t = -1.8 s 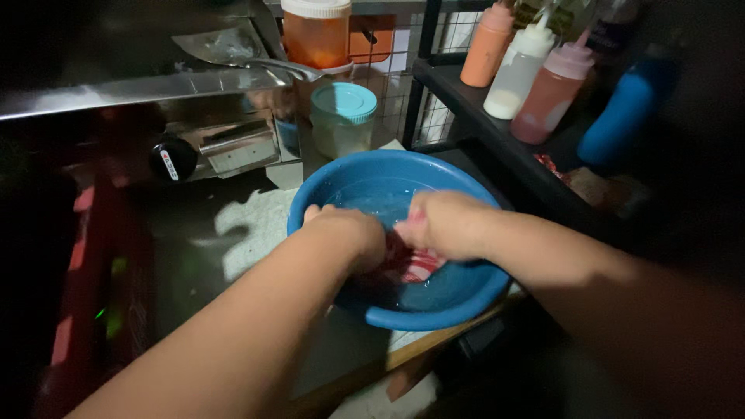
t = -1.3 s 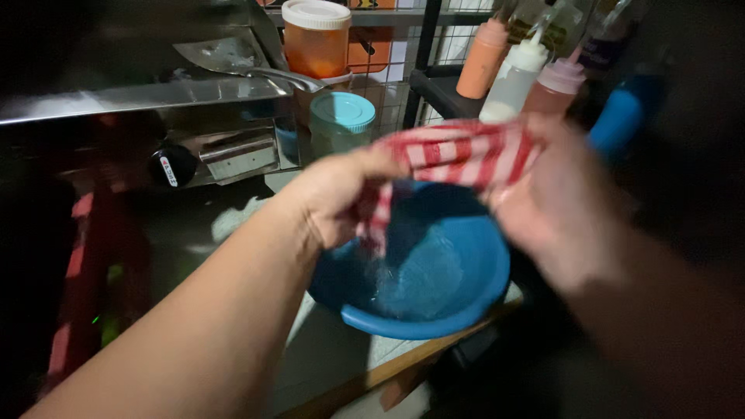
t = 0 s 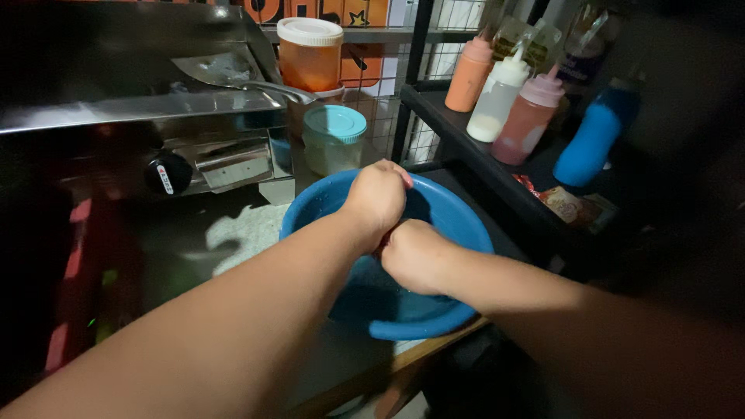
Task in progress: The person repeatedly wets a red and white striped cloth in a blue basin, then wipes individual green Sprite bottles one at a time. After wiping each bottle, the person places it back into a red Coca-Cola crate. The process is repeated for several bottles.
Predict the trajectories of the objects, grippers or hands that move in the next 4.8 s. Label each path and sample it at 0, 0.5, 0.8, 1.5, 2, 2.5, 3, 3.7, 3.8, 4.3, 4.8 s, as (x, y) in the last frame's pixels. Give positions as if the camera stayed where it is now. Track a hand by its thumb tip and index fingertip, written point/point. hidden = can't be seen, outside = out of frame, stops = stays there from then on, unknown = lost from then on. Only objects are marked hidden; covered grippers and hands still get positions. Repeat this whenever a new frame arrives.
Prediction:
red and white striped cloth: hidden (386, 221) (393, 225) (451, 153) (417, 151) (241, 335) (143, 371) (194, 364) (203, 356) (277, 290) (295, 341)
green Sprite bottle: hidden hidden hidden hidden outside hidden hidden outside outside outside (125, 371)
left hand: (392, 173)/(411, 184) (372, 157)/(380, 166) (369, 169)/(377, 153) (362, 183)/(342, 179) (239, 276)/(218, 265) outside outside outside outside outside (150, 233)/(94, 212)
right hand: (381, 248)/(378, 258) (393, 224)/(385, 221) (382, 244)/(389, 250) (534, 82)/(469, 97) (452, 123)/(412, 130) (233, 234)/(198, 271) (158, 289)/(126, 305) (196, 295)/(184, 299) (202, 287)/(186, 292) (312, 208)/(260, 229) (249, 313)/(234, 304)

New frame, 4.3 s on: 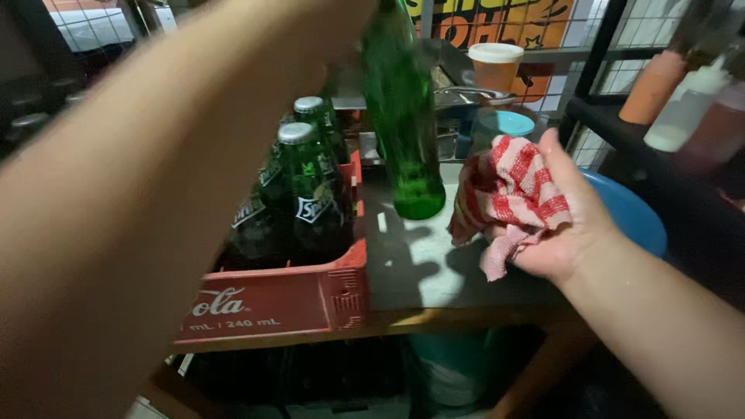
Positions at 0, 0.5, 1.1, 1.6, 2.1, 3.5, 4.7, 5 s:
red and white striped cloth: (510, 198) (536, 215) (453, 116) (447, 145) (510, 164) (500, 239) (448, 196) (439, 181)
green Sprite bottle: (402, 116) (435, 214) (437, 230) (428, 232) (436, 216) (437, 176) (443, 218) (438, 224)
left hand: outside/(399, 10) (458, 143)/(418, 136) (454, 179)/(428, 156) (453, 194)/(424, 179) (464, 190)/(425, 168) (481, 198)/(480, 202) (457, 113)/(453, 108) (454, 113)/(448, 110)
right hand: (550, 142)/(508, 155) (516, 188)/(494, 192) (444, 43)/(433, 56) (372, 99)/(409, 127) (474, 69)/(470, 110) (549, 205)/(485, 180) (466, 179)/(450, 181) (466, 174)/(451, 159)

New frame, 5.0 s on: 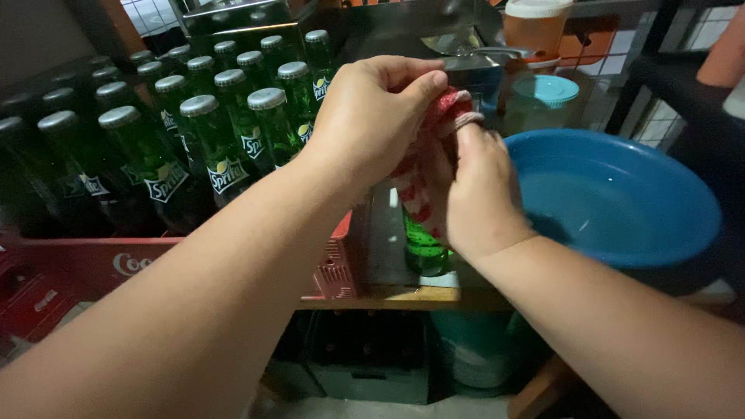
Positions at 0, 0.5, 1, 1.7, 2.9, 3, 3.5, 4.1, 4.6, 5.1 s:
red and white striped cloth: (433, 157) (495, 196) (419, 233) (444, 254) (397, 266) (395, 272) (418, 257) (392, 254) (455, 259) (395, 250)
green Sprite bottle: (427, 204) (407, 195) (393, 212) (409, 248) (359, 255) (358, 243) (377, 232) (359, 230) (399, 232) (356, 223)
left hand: (440, 80)/(440, 77) (425, 115)/(389, 100) (397, 174)/(372, 179) (397, 255)/(365, 248) (370, 240)/(330, 231) (374, 234)/(331, 223) (389, 252)/(349, 213) (361, 248)/(345, 163) (367, 217)/(333, 215) (363, 218)/(342, 225)
right hand: (461, 151)/(448, 134) (529, 151)/(511, 142) (437, 232)/(422, 222) (450, 230)/(428, 214) (418, 253)/(403, 228) (422, 249)/(403, 220) (435, 230)/(420, 222) (399, 216)/(396, 219) (458, 209)/(442, 220) (389, 200)/(401, 224)

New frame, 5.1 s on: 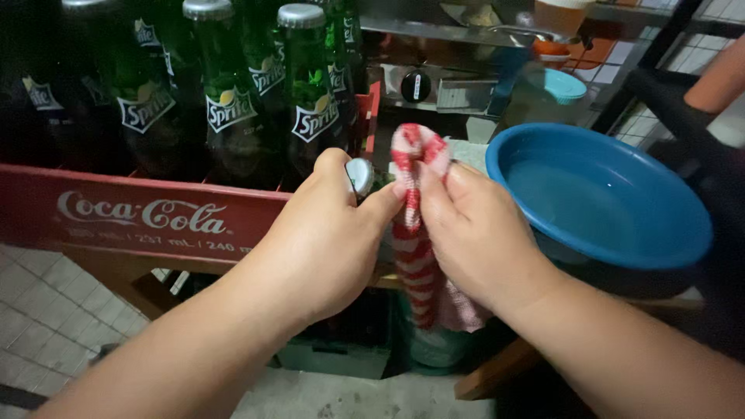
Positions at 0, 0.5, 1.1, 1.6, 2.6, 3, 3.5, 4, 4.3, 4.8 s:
red and white striped cloth: (419, 227) (458, 233) (437, 229) (458, 238) (416, 223) (449, 251) (450, 250) (415, 238) (477, 177) (511, 192)
green Sprite bottle: (382, 192) (420, 207) (407, 206) (429, 208) (394, 199) (416, 215) (418, 203) (426, 161) (510, 165) (489, 234)
left hand: (402, 187)/(366, 192) (409, 212)/(375, 199) (404, 227)/(371, 203) (406, 230)/(388, 198) (408, 210)/(369, 177) (404, 230)/(381, 190) (406, 184)/(369, 165) (443, 155)/(395, 136) (418, 101)/(410, 101) (413, 221)/(468, 265)
right hand: (425, 170)/(426, 199) (471, 178)/(441, 182) (441, 171)/(416, 186) (479, 171)/(440, 184) (444, 187)/(420, 176) (467, 180)/(432, 191) (473, 176)/(439, 178) (410, 187)/(402, 147) (497, 128)/(489, 106) (589, 52)/(528, 83)

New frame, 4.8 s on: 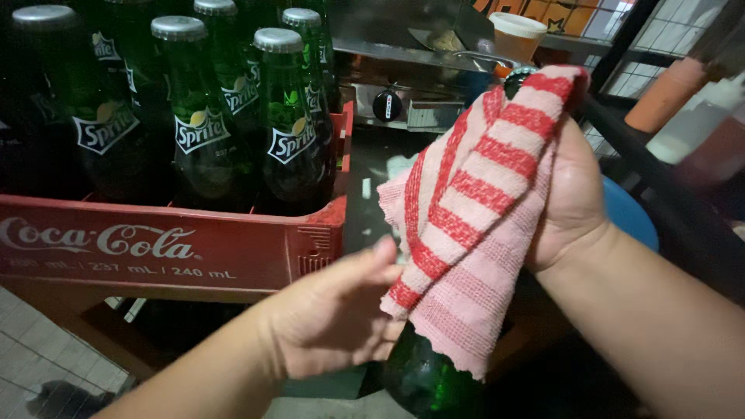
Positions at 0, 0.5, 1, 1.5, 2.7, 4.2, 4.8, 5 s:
red and white striped cloth: (483, 209) (485, 220) (492, 226) (497, 239) (508, 248) (481, 264) (446, 294) (470, 287)
green Sprite bottle: (466, 250) (448, 244) (441, 264) (452, 262) (458, 270) (415, 169) (431, 212) (439, 224)
left hand: (393, 241)/(448, 281) (468, 331)/(416, 296) (404, 249)/(463, 333) (483, 346)/(452, 319) (493, 322)/(499, 334) outside/(376, 66) (473, 85)/(448, 116) (498, 104)/(476, 137)
right hand: (541, 83)/(491, 110) (502, 127)/(478, 149) (555, 111)/(466, 126) (521, 137)/(491, 157) (524, 155)/(481, 181) (466, 269)/(446, 232) (460, 224)/(437, 233) (453, 227)/(436, 232)

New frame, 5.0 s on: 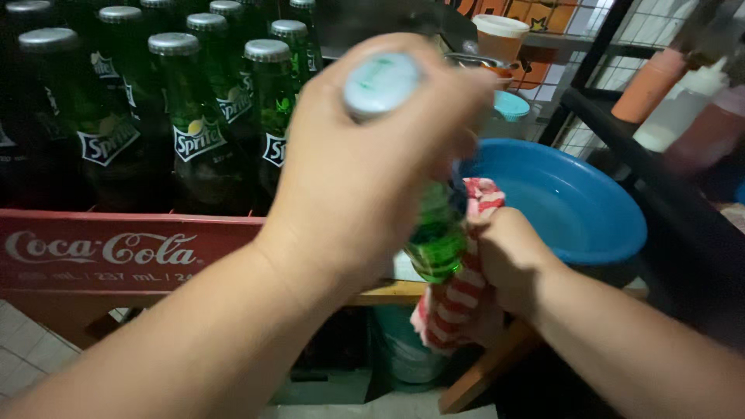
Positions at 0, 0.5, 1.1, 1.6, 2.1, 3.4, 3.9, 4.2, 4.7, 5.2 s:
red and white striped cloth: (463, 279) (444, 287) (476, 255) (508, 287) (478, 303) (438, 258) (411, 266) (428, 272) (423, 278) (406, 259)
green Sprite bottle: (428, 215) (397, 188) (371, 223) (374, 209) (383, 220) (381, 235) (372, 242) (384, 234) (392, 223) (379, 201)
left hand: (467, 95)/(450, 126) (364, 77)/(372, 98) (314, 178)/(342, 191) (293, 166)/(337, 156) (360, 203)/(390, 164) (392, 221)/(387, 201) (385, 239)/(369, 228) (398, 231)/(363, 216) (418, 231)/(397, 197) (412, 179)/(410, 177)
right hand: (445, 221)/(429, 227) (447, 204)/(422, 214) (474, 176)/(465, 184) (465, 198)/(443, 205) (454, 195)/(430, 208) (426, 238)/(418, 204) (398, 244)/(383, 221) (420, 257)/(411, 226) (429, 228)/(409, 222) (432, 248)/(429, 211)

